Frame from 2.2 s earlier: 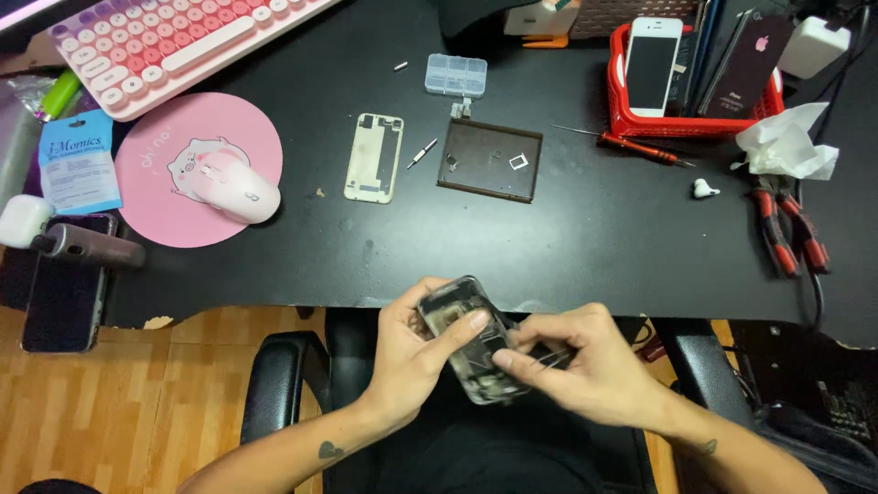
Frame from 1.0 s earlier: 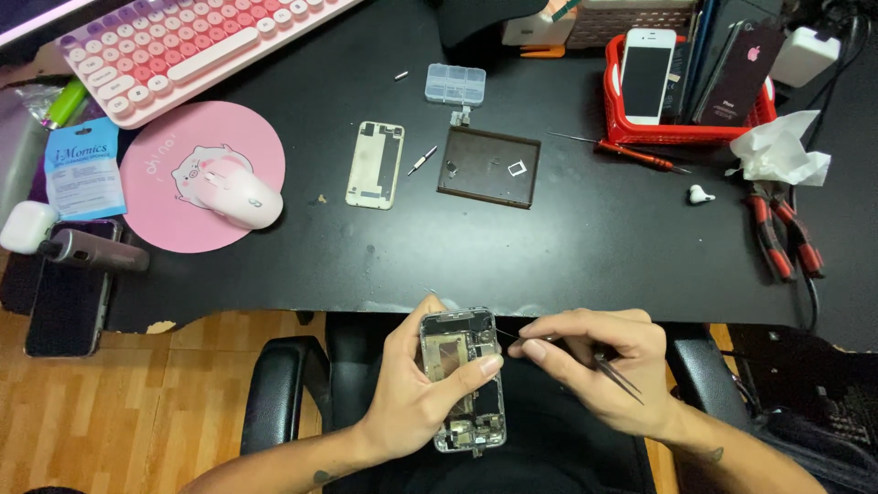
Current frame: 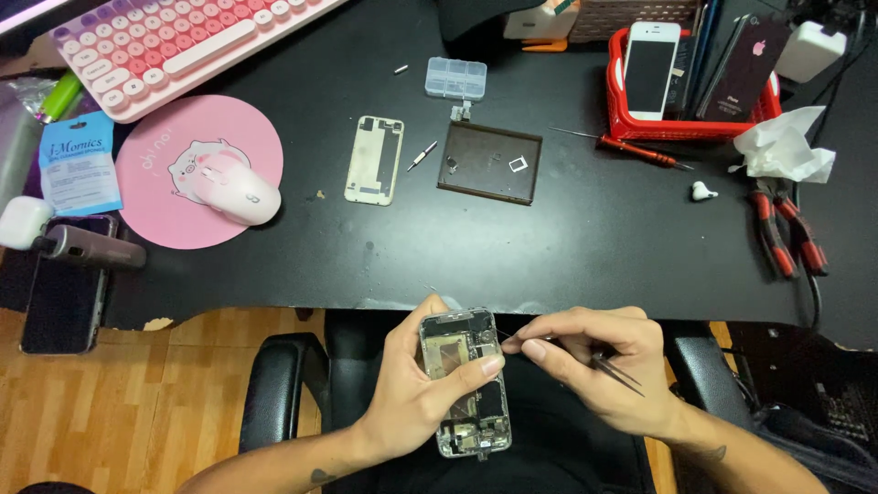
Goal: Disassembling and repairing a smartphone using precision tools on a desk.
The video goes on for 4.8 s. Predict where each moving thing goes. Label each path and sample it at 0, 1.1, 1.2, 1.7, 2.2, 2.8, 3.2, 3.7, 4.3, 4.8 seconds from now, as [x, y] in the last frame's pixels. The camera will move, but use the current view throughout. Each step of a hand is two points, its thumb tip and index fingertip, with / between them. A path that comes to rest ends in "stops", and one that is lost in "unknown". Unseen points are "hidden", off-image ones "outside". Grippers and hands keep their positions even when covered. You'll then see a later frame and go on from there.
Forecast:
opened smartphone chassis: [465, 383] [440, 342] [441, 337] [450, 342] [445, 338] [452, 334] [457, 354] [459, 373] [460, 378] [461, 361]
metal tweezers: [591, 358] [549, 417] [547, 418] [542, 428] [534, 408] [571, 397] [587, 354] [603, 376] [607, 385] [597, 363]
left hand: [498, 357]/[458, 355] [444, 322]/[409, 317] [453, 319]/[413, 299] [475, 346]/[462, 316] [468, 335]/[459, 304] [482, 337]/[469, 297] [488, 352]/[482, 327] [494, 373]/[488, 334] [493, 374]/[489, 343] [490, 361]/[483, 329]
right hand: [527, 346]/[518, 334] [485, 385]/[512, 329] [490, 374]/[506, 331] [529, 362]/[491, 359] [501, 351]/[487, 333] [505, 359]/[499, 339] [510, 351]/[506, 317] [516, 366]/[513, 328] [514, 365]/[510, 333] [515, 358]/[507, 325]

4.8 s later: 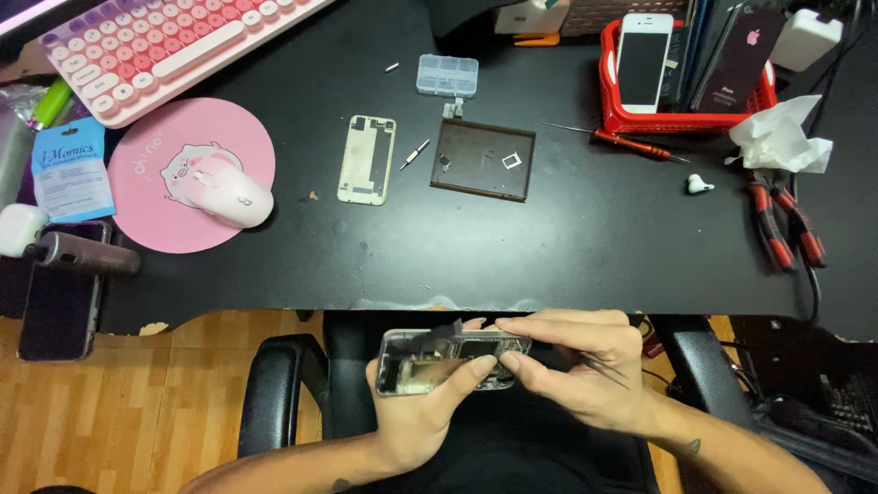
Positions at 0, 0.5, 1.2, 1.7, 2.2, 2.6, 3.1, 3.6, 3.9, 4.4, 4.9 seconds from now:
opened smartphone chassis: [453, 361] [450, 353] [450, 372] [444, 383] [443, 391] [447, 393] [448, 414] [441, 395] [443, 399] [446, 390] [441, 347]
metal tweezers: [587, 361] [578, 358] [587, 373] [600, 372] [603, 372] [603, 370] [622, 386] [607, 396] [612, 392] [611, 384] [572, 363]
left hand: [483, 360]/[475, 328] [473, 346]/[472, 320] [475, 361]/[478, 340] [478, 375]/[476, 345] [480, 382]/[479, 350] [482, 388]/[483, 359] [491, 401]/[486, 373] [483, 387]/[478, 354] [485, 390]/[484, 363] [484, 378]/[479, 357] [464, 336]/[463, 319]
right hand: [505, 357]/[497, 324] [502, 357]/[496, 321] [510, 369]/[499, 329] [511, 370]/[501, 339] [511, 376]/[501, 345] [511, 378]/[501, 346] [510, 392]/[506, 363] [513, 377]/[502, 349] [508, 379]/[504, 351] [509, 375]/[506, 348] [501, 367]/[491, 322]

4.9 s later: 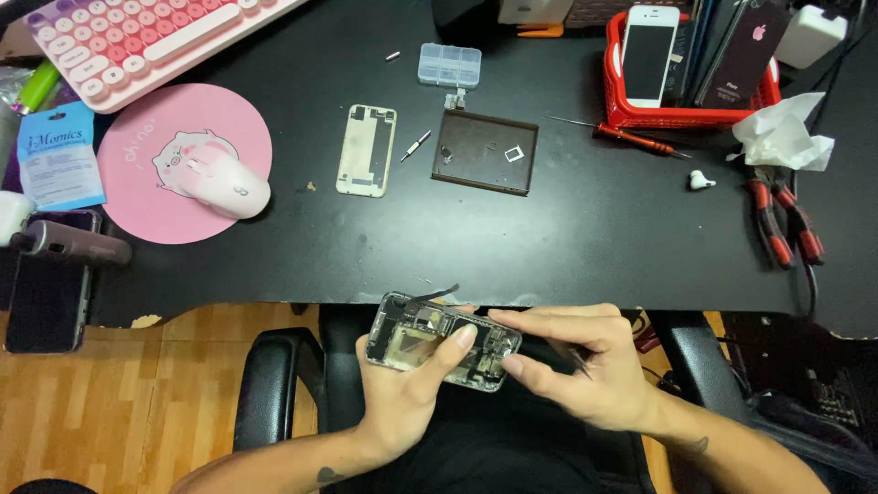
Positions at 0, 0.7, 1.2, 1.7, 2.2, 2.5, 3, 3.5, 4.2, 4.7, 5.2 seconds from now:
opened smartphone chassis: [443, 342] [445, 359] [443, 377] [447, 389] [449, 393] [453, 390] [455, 382] [453, 374] [454, 371] [440, 355] [441, 372]
metal tweezers: [576, 358] [585, 359] [591, 394] [596, 348] [603, 344] [596, 346] [594, 338] [592, 342] [593, 342] [604, 349] [613, 378]
left hand: [466, 330]/[465, 314] [472, 348]/[471, 330] [475, 364]/[475, 351] [485, 379]/[481, 353] [489, 385]/[482, 358] [497, 383]/[492, 361] [498, 377]/[498, 357] [489, 366]/[488, 369] [491, 364]/[486, 377] [479, 359]/[470, 322] [484, 374]/[476, 362]
right hand: [504, 362]/[495, 316] [502, 365]/[495, 322] [498, 377]/[496, 330] [506, 389]/[501, 344] [513, 394]/[504, 351] [515, 390]/[507, 353] [512, 391]/[506, 353] [508, 387]/[497, 349] [507, 382]/[498, 348] [518, 402]/[496, 335] [508, 400]/[499, 348]

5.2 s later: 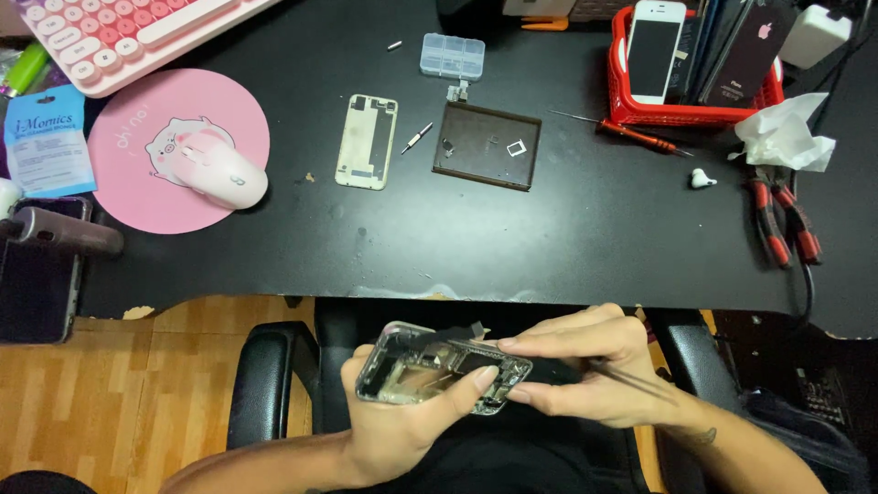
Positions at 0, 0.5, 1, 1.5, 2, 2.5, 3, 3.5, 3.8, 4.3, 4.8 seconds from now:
opened smartphone chassis: [443, 368] [439, 403] [441, 407] [442, 392] [441, 357] [441, 356] [440, 364] [441, 367] [441, 362] [440, 328] [438, 335]
metal tweezers: [617, 376] [636, 415] [636, 407] [638, 388] [601, 381] [596, 373] [602, 382] [604, 382] [599, 376] [568, 319] [575, 333]
left hand: [486, 370]/[478, 358] [496, 388]/[482, 358] [498, 388]/[477, 359] [491, 382]/[478, 351] [473, 356]/[462, 322] [474, 356]/[464, 320] [476, 363]/[467, 331] [478, 366]/[469, 338] [476, 361]/[466, 327] [473, 323]/[464, 300] [471, 331]/[462, 302]
right hand: [510, 397]/[502, 344] [510, 397]/[507, 359] [508, 389]/[506, 363] [508, 385]/[505, 359] [508, 387]/[497, 327] [498, 385]/[494, 320] [500, 388]/[494, 326] [500, 393]/[495, 330] [499, 387]/[493, 324] [489, 352]/[482, 294] [491, 362]/[486, 304]

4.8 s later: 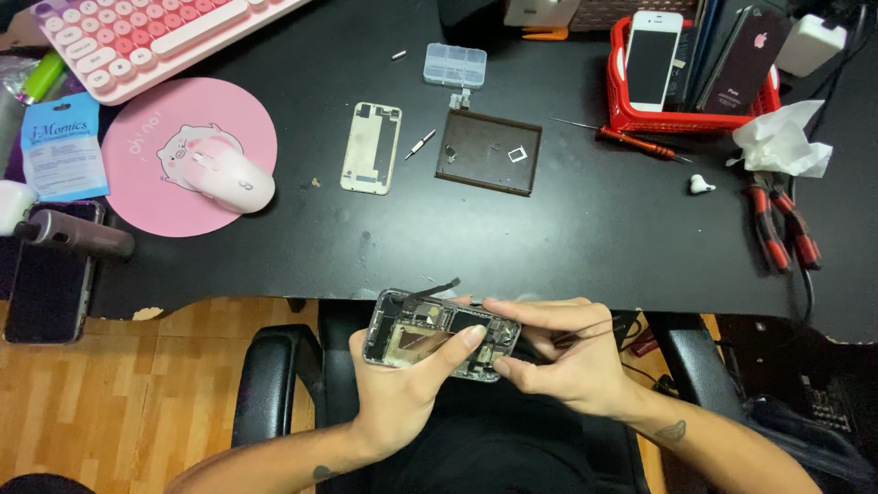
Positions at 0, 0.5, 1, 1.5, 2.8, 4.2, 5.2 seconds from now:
opened smartphone chassis: [442, 336] [441, 342] [441, 345] [444, 351] [442, 357] [441, 380] [443, 397]
metal tweezers: [576, 335] [580, 345] [582, 348] [581, 351] [593, 367] [595, 377] [608, 405]
left hand: [474, 332]/[465, 304] [475, 337]/[464, 308] [474, 341]/[464, 312] [477, 342]/[473, 327] [476, 351]/[471, 330] [487, 369]/[471, 338] [493, 384]/[478, 353]
right hand: [493, 363]/[488, 307] [494, 368]/[488, 306] [494, 368]/[488, 307] [497, 364]/[491, 313] [498, 377]/[491, 319] [499, 379]/[492, 332] [506, 396]/[497, 347]

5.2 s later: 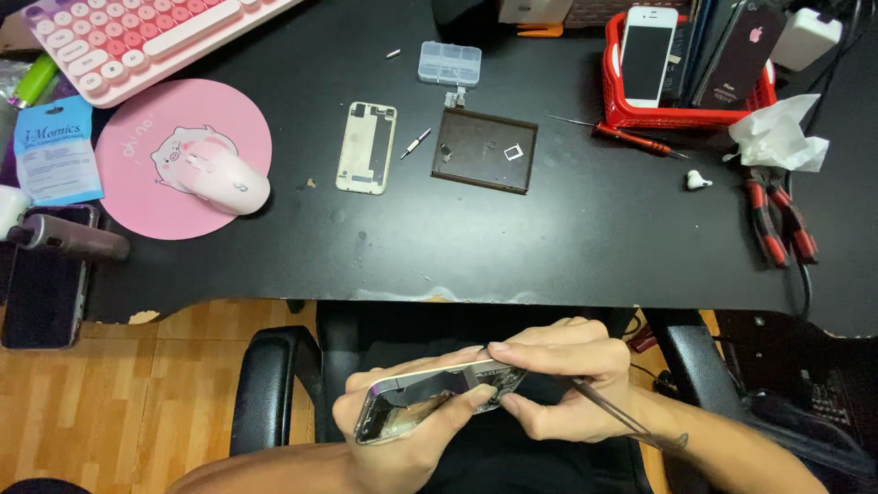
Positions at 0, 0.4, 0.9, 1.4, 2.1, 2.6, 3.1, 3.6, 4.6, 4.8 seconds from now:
opened smartphone chassis: [438, 398] [436, 399] [437, 400] [438, 403] [438, 396] [440, 383] [435, 358] [447, 362] [413, 319] [381, 275]
metal tweezers: [604, 403] [602, 404] [603, 405] [601, 398] [607, 416] [606, 403] [568, 387] [554, 368] [558, 327] [566, 207]
left hand: [488, 383]/[472, 353] [489, 384]/[473, 353] [487, 386]/[473, 354] [491, 388]/[476, 359] [482, 387]/[467, 354] [483, 378]/[472, 356] [470, 353]/[458, 321] [484, 349]/[479, 321] [445, 311]/[423, 283] [420, 269]/[394, 235]
right hand: [501, 396]/[492, 347] [500, 398]/[492, 347] [500, 395]/[493, 348] [495, 394]/[496, 352] [498, 403]/[494, 350] [500, 390]/[494, 341] [482, 389]/[483, 309] [495, 351]/[482, 298] [520, 357]/[508, 261] [571, 203]/[549, 201]

